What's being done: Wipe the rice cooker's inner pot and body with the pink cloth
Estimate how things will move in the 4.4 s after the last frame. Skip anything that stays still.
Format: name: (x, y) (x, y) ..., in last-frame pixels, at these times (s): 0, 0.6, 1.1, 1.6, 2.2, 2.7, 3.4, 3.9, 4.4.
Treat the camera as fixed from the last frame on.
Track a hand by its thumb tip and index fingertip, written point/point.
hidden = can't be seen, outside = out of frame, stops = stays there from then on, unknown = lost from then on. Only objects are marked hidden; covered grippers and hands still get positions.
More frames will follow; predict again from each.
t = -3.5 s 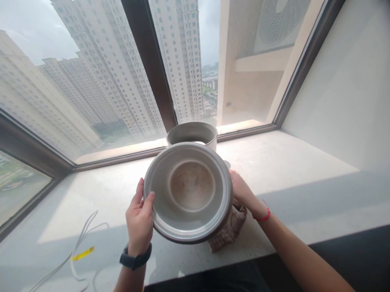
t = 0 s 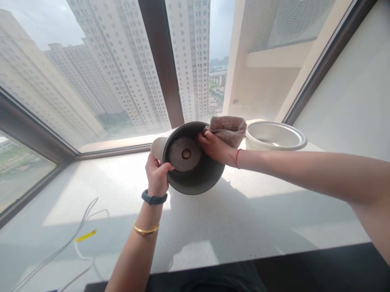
white rice cooker body: (193, 158) (188, 158) (192, 160) (195, 160) (188, 158) (193, 158) (189, 155) (183, 152) (189, 147)
pink checked cloth: (227, 131) (199, 128) (181, 125) (176, 167) (219, 160) (204, 154) (248, 168) (219, 150) (215, 162)
left hand: (172, 165)/(166, 148) (170, 164)/(164, 147) (174, 164)/(167, 148) (166, 155)/(164, 144) (165, 153)/(158, 145) (169, 155)/(164, 146) (165, 153)/(160, 147) (158, 153)/(152, 147) (168, 152)/(163, 149)
right hand: (198, 160)/(193, 156) (207, 138)/(201, 122) (190, 137)/(182, 123) (167, 154)/(160, 152) (199, 178)/(199, 179) (182, 159)/(174, 151) (213, 170)/(212, 171) (223, 150)/(214, 143) (221, 154)/(215, 143)

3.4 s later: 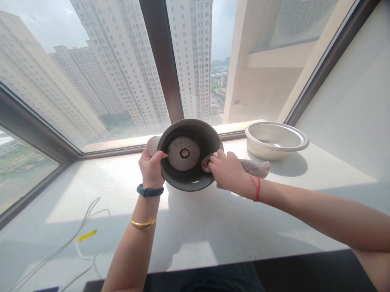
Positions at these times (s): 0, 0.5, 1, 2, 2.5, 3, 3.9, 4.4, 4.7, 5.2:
metal inner pot: (275, 140) (275, 140) (275, 140) (275, 140) (275, 140) (275, 140) (275, 140) (267, 138) (248, 127) (205, 103)
white rice cooker body: (189, 155) (183, 153) (189, 147) (192, 149) (193, 148) (196, 147) (189, 151) stops
pink checked cloth: (247, 168) (218, 149) (213, 162) (192, 169) (219, 152) (224, 165) (294, 189) stops
left hand: (165, 153)/(159, 147) (158, 153)/(152, 147) (168, 152)/(163, 149) (171, 145)/(169, 149) (171, 144)/(168, 147) (168, 143)/(165, 142) (149, 173)/(151, 170) (152, 182)/(154, 179) (148, 186)/(151, 183) (159, 150)/(159, 143)
right hand: (213, 170)/(212, 171) (223, 150)/(214, 143) (220, 155)/(215, 143) (170, 176)/(164, 173) (217, 160)/(214, 148) (218, 153)/(212, 150) (306, 156)/(299, 160) (283, 135)/(282, 138) unknown

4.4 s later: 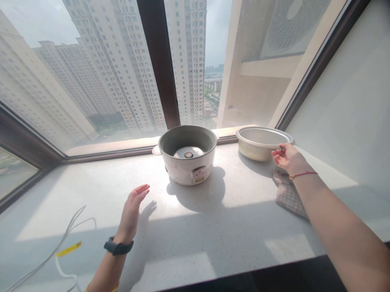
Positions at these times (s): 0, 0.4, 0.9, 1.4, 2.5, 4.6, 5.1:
metal inner pot: (263, 144) (245, 133) (207, 109) (188, 136) (212, 133) (268, 125) (268, 125)
white rice cooker body: (188, 155) (188, 155) (188, 155) (188, 155) (211, 152) (263, 143) (263, 143)
pink checked cloth: (289, 195) (289, 195) (289, 195) (289, 195) (289, 195) hidden (286, 176)
left hand: (147, 190)/(148, 186) (143, 194)/(145, 190) (156, 155)/(155, 148) (153, 149)/(147, 145) (176, 138)/(172, 133) (153, 171)/(157, 171) (144, 181)/(149, 180)

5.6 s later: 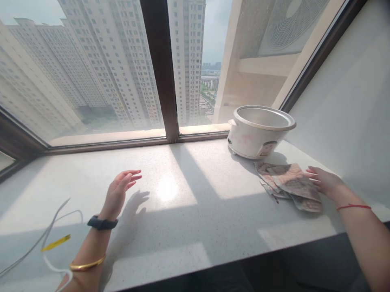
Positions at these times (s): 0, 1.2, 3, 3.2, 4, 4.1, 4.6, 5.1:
pink checked cloth: (291, 186) hidden (283, 180) stops
left hand: (133, 173)/(137, 173) (140, 175)/(144, 177) (140, 178)/(142, 184) (139, 178)/(141, 184) (141, 179)/(142, 184) (142, 179)/(143, 184) (143, 180)/(145, 185) (146, 181)/(147, 186)

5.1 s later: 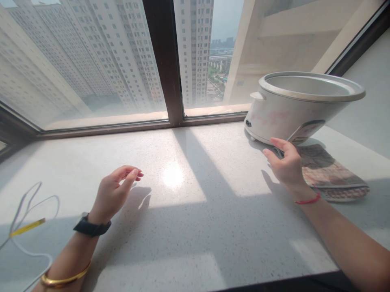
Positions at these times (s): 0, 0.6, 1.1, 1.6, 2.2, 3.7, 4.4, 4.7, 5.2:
right hand: (266, 149)/(271, 140) (264, 150)/(268, 141) (264, 150)/(267, 142) (263, 151)/(262, 145) (264, 151)/(261, 146) (263, 152)/(259, 149) stops

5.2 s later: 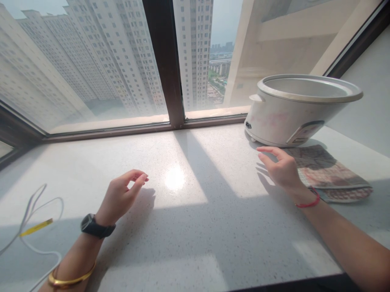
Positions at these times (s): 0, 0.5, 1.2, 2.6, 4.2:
left hand: (146, 177)/(147, 182) (147, 177)/(148, 183) (147, 177)/(148, 183) (148, 178)/(148, 184) (220, 117)/(224, 121)

